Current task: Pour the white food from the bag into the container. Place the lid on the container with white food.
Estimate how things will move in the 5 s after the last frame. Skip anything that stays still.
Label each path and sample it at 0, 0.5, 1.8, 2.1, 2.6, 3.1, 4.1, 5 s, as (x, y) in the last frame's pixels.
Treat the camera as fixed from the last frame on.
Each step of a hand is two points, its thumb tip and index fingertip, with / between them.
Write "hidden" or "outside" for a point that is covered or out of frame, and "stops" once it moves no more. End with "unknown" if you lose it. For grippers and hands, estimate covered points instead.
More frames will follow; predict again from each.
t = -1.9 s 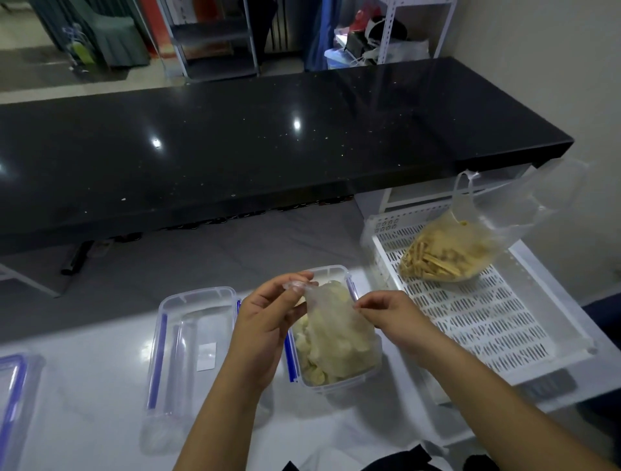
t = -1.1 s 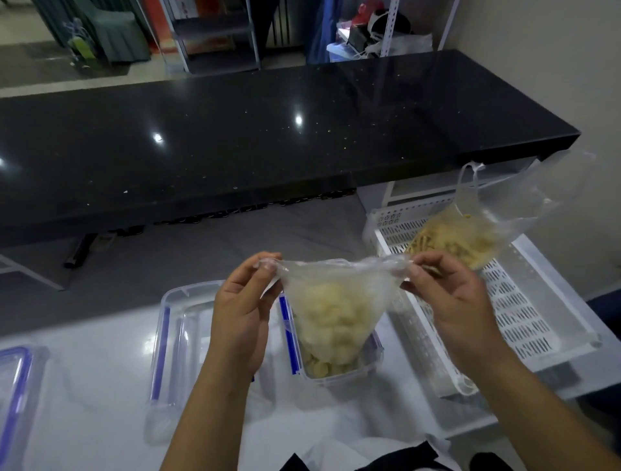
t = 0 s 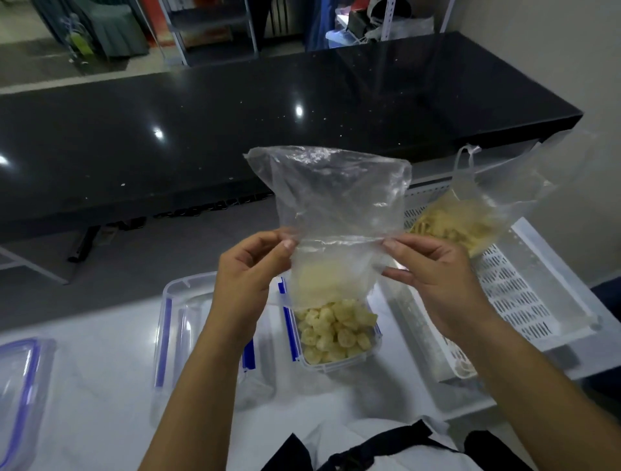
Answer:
clear plastic bag for white food: (335, 221) (380, 202) (487, 322) (496, 316) stops
round white food pieces: (334, 328) (334, 328) (334, 328) (334, 328) (334, 328) (335, 360) (326, 303) (322, 302)
clear blue-latched container of white food: (332, 322) (332, 322) (332, 322) (332, 322) (332, 322) (334, 360) (327, 303) (322, 303)
left hand: (290, 241)/(296, 233) (320, 226)/(330, 220) (486, 330)/(465, 301) (467, 306)/(461, 273) (312, 338)/(292, 318) (287, 339)/(302, 335) (313, 297)/(303, 282) (33, 432)/outside
right hand: (386, 246)/(381, 236) (437, 245)/(427, 233) (492, 320)/(483, 288) (511, 311)/(499, 276) (370, 332)/(366, 284) (362, 331)/(360, 310) (343, 319)/(348, 278) outside/(44, 419)

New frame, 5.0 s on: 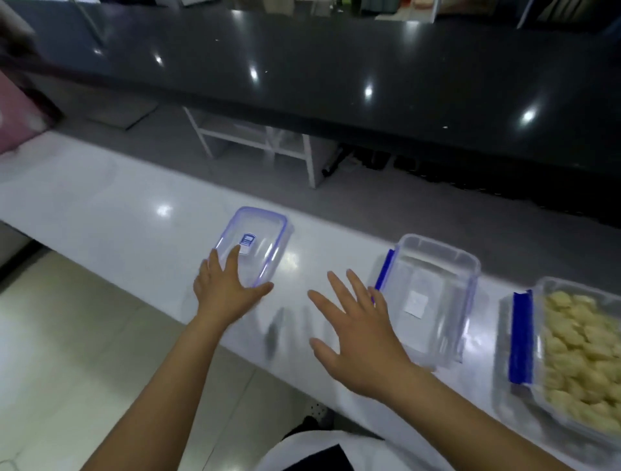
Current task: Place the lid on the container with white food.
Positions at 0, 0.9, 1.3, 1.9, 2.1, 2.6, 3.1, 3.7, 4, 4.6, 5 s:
round white food pieces: (584, 359) (584, 359) (584, 359) (584, 359) (584, 359) (584, 359) (590, 421) outside stops
clear blue-latched container of white food: (577, 359) (577, 359) (577, 359) (577, 359) (577, 359) (577, 359) (557, 416) (558, 421) (549, 394) (553, 398) (554, 388)
clear lid with blue rim: (248, 246) (263, 221) (473, 311) (595, 347) (592, 350) (592, 352) (582, 419) (575, 419) (565, 394) (566, 394) (565, 384)
left hand: (271, 283)/(234, 245) (278, 272)/(251, 210) (450, 356)/(445, 284) (562, 385)/(569, 333) (559, 387)/(563, 336) (544, 367)/(573, 333) (524, 445)/(500, 356) (538, 417)/(533, 361) (568, 433)/(574, 358) (602, 468)/(591, 383) outside/(590, 370)
right hand: (307, 333)/(308, 284) (299, 262)/(321, 233) (504, 332)/(540, 301) (617, 373)/outside (611, 383)/outside (576, 365)/(589, 323) (568, 449)/(581, 390) (555, 423)/(572, 376) (568, 395)/(590, 356) (612, 433)/outside (619, 419)/outside

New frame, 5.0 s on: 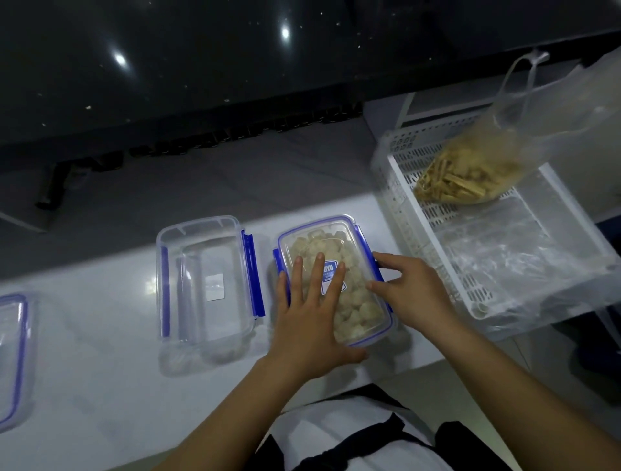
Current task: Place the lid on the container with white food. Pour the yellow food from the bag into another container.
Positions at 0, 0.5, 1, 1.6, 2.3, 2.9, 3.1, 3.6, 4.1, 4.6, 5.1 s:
round white food pieces: (332, 284) (346, 241) (353, 255) stops
clear blue-latched container of white food: (333, 284) (344, 241) (353, 249) stops
clear lid with blue rim: (333, 279) (344, 234) (352, 242) stops
clear handled bag for yellow food: (483, 155) (483, 155) (483, 155) (480, 156) (481, 154) (499, 151) (436, 178) (366, 208) (322, 225) (309, 227) (297, 219)
yellow food sticks: (466, 173) (466, 173) (466, 173) (465, 175) (470, 172) (493, 176) (444, 198) (384, 209) (339, 221) (323, 220) (308, 213)
left hand: (370, 345)/(338, 259) (377, 296)/(356, 217) (371, 240)/(374, 193) (572, 70)/outside outside outside outside (186, 172)/(163, 116) (151, 254)/(136, 218) (165, 269)/(148, 241) (178, 276)/(146, 251)
right hand: (367, 281)/(364, 252) (376, 271)/(364, 240) (466, 208)/(465, 184) outside (611, 176)/(617, 158) outside/(548, 150) (534, 193)/(489, 175) (386, 222)/(399, 190) (304, 234)/(307, 206) (275, 235)/(266, 207) (251, 229)/(233, 183)

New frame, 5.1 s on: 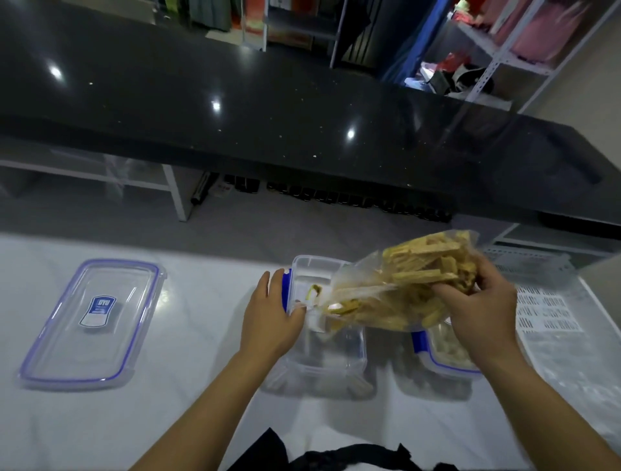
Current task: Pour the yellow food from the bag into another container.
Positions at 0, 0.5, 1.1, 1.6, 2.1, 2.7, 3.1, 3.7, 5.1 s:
clear handled bag for yellow food: (396, 286) (388, 286) (394, 281) (384, 273) (349, 292) (339, 305) (342, 300) (354, 278) (417, 215)
yellow food sticks: (408, 285) (389, 285) (382, 288) (361, 287) (332, 315) (326, 321) (328, 316) (327, 319) (326, 314)
left hand: (302, 300)/(278, 269) (298, 301)/(271, 269) (304, 311)/(283, 275) (321, 319)/(303, 278) (349, 299)/(321, 232) (315, 285)/(321, 273) (306, 277)/(313, 265) (301, 250)/(311, 244) (342, 166)/(363, 156)
right hand: (430, 284)/(444, 248) (420, 274)/(435, 243) (425, 265)/(438, 228) (405, 259)/(414, 215) (361, 276)/(355, 234) (348, 307)/(346, 267) (375, 266)/(371, 262) (427, 230)/(418, 226) (522, 161)/(518, 157)

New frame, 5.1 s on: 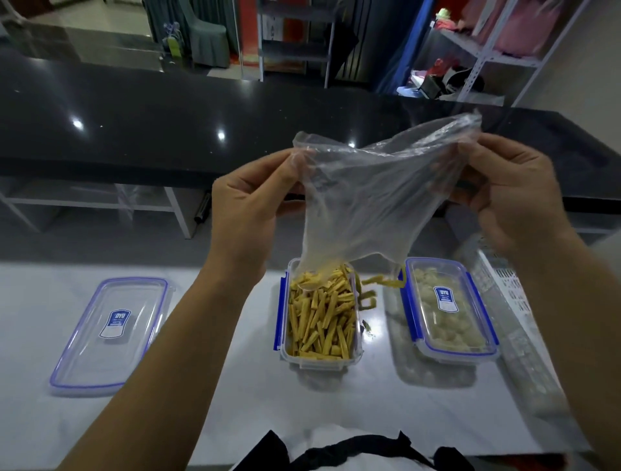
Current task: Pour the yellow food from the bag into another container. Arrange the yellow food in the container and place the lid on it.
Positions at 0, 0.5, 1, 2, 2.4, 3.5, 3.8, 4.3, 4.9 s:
clear handled bag for yellow food: (369, 199) (374, 190) (369, 225) outside (581, 335) (542, 310) stops
yellow food sticks: (323, 315) (323, 315) (323, 315) (323, 315) (323, 315) (323, 315) (323, 315) (291, 303) (290, 308)
clear blue-latched container for yellow food: (320, 315) (320, 315) (320, 315) (320, 315) (320, 315) (320, 315) (322, 314) (291, 306) (290, 312)
left hand: (295, 163)/(310, 153) (282, 130)/(296, 122) (313, 156)/(325, 153) (611, 270)/(579, 225) (587, 317)/(575, 281) (382, 352)/(329, 291) (333, 361)/(302, 293) (255, 296)/(253, 287) (242, 257)/(264, 275)
right hand: (460, 143)/(453, 139) (470, 137)/(461, 132) (444, 176)/(441, 174) outside (577, 325)/(565, 296) (417, 363)/(408, 297) (347, 372)/(364, 293) (320, 295)/(319, 293) (325, 267)/(316, 281)

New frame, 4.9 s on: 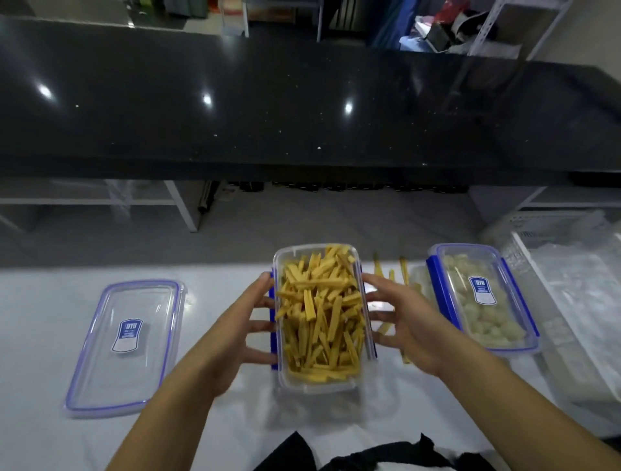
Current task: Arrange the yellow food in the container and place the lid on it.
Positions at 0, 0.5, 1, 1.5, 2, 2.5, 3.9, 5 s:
round white food pieces: (481, 301) (481, 301) (481, 301) (481, 301) (481, 301) (481, 301) (503, 296) (506, 300)
clear blue-latched container of white food: (481, 301) (481, 301) (481, 301) (481, 301) (481, 301) (481, 301) (505, 296) (505, 300)
clear lid with blue rim: (482, 292) (482, 292) (482, 292) (482, 292) (482, 292) (482, 292) (505, 288) (506, 292)
yellow food sticks: (320, 314) (324, 324) (335, 334) (322, 324) (324, 328) (322, 323) (327, 318) (327, 318)
clear blue-latched container for yellow food: (319, 317) (322, 320) (333, 332) (319, 319) (322, 323) (318, 322) (325, 315) (325, 315)
left hand: (270, 269)/(291, 282) (283, 278)/(296, 294) (298, 290)/(307, 307) (296, 307)/(292, 289) (291, 325)/(275, 296) (273, 323)/(270, 308) (295, 319)/(294, 283) (272, 337)/(254, 309)
right hand: (362, 272)/(350, 284) (354, 287)/(345, 299) (368, 291)/(355, 293) (350, 292)/(340, 289) (358, 313)/(355, 292) (299, 393)/(294, 385) (460, 316)/(460, 290) (421, 330)/(421, 325)

